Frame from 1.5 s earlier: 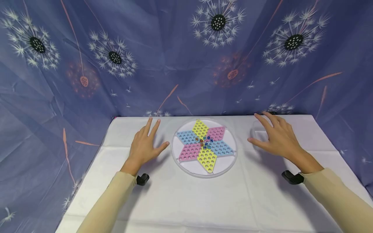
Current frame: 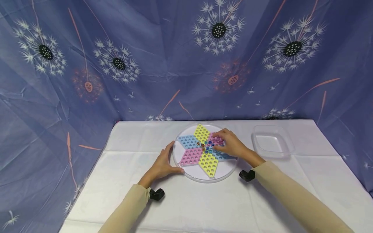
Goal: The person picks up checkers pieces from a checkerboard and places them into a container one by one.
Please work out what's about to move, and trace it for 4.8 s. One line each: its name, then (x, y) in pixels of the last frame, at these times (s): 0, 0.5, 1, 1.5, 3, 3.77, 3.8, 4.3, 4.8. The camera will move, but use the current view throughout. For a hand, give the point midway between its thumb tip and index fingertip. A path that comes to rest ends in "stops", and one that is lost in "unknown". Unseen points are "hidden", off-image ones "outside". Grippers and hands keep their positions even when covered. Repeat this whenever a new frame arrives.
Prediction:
dark blue marble: (212, 145) (213, 145) (213, 145) (213, 144) (216, 130) (225, 129) (226, 129) (247, 129) (262, 130)
right hand: (216, 142) (216, 147) (216, 147) (216, 147) (220, 132) (230, 131) (231, 130) (252, 129) (267, 131)

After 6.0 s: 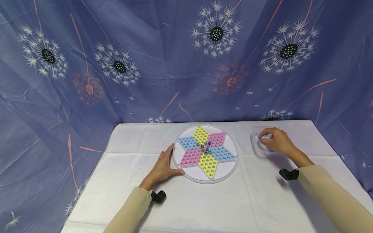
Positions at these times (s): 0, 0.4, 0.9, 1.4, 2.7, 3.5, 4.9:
right hand: (263, 138) (263, 139) (262, 136) (262, 134) (248, 124) (233, 125) (213, 144)

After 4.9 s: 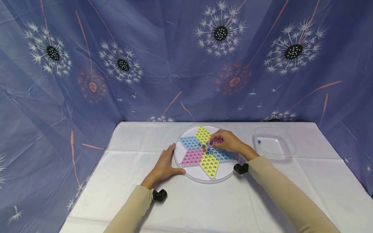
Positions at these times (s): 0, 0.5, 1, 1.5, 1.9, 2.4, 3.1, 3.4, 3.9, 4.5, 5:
dark blue marble: (211, 143) (211, 143) (211, 144) (211, 144) (213, 139) (214, 129) (215, 128) (219, 128) (240, 127) (260, 130) (261, 136)
right hand: (215, 144) (215, 144) (215, 144) (216, 144) (217, 141) (218, 131) (219, 130) (224, 130) (245, 129) (264, 132) (265, 138)

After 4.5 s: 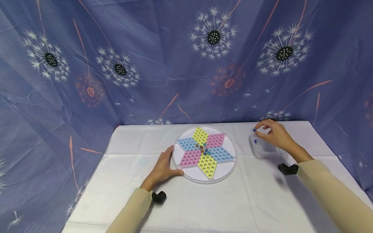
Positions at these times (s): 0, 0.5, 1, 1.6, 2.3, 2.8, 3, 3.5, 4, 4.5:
dark blue marble: (255, 130) (256, 136) (256, 141) stops
right hand: (259, 131) (261, 138) (259, 144) (259, 144) (259, 141) (257, 137) (255, 134) (250, 131) (244, 131) (228, 138)

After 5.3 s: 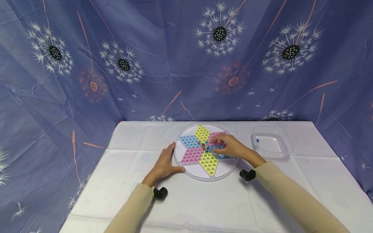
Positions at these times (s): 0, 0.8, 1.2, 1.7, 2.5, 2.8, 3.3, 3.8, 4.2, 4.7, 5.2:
light blue marble: (210, 148) (211, 149) (211, 149) (211, 149) (212, 146) (211, 141) (211, 136) (211, 136) (216, 135) (234, 130) (254, 127)
right hand: (215, 148) (215, 153) (215, 153) (215, 153) (216, 148) (216, 143) (215, 137) (215, 137) (221, 136) (239, 131) (258, 128)

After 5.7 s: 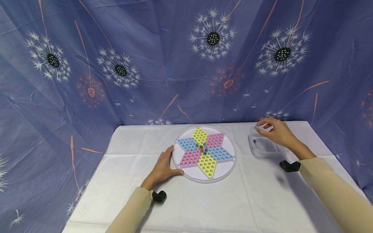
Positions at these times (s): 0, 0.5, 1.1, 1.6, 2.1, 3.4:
light blue marble: (256, 127) (257, 132) (256, 140) (255, 140) (254, 143) (254, 143)
right hand: (261, 129) (261, 133) (260, 141) (260, 142) (258, 139) (250, 131)

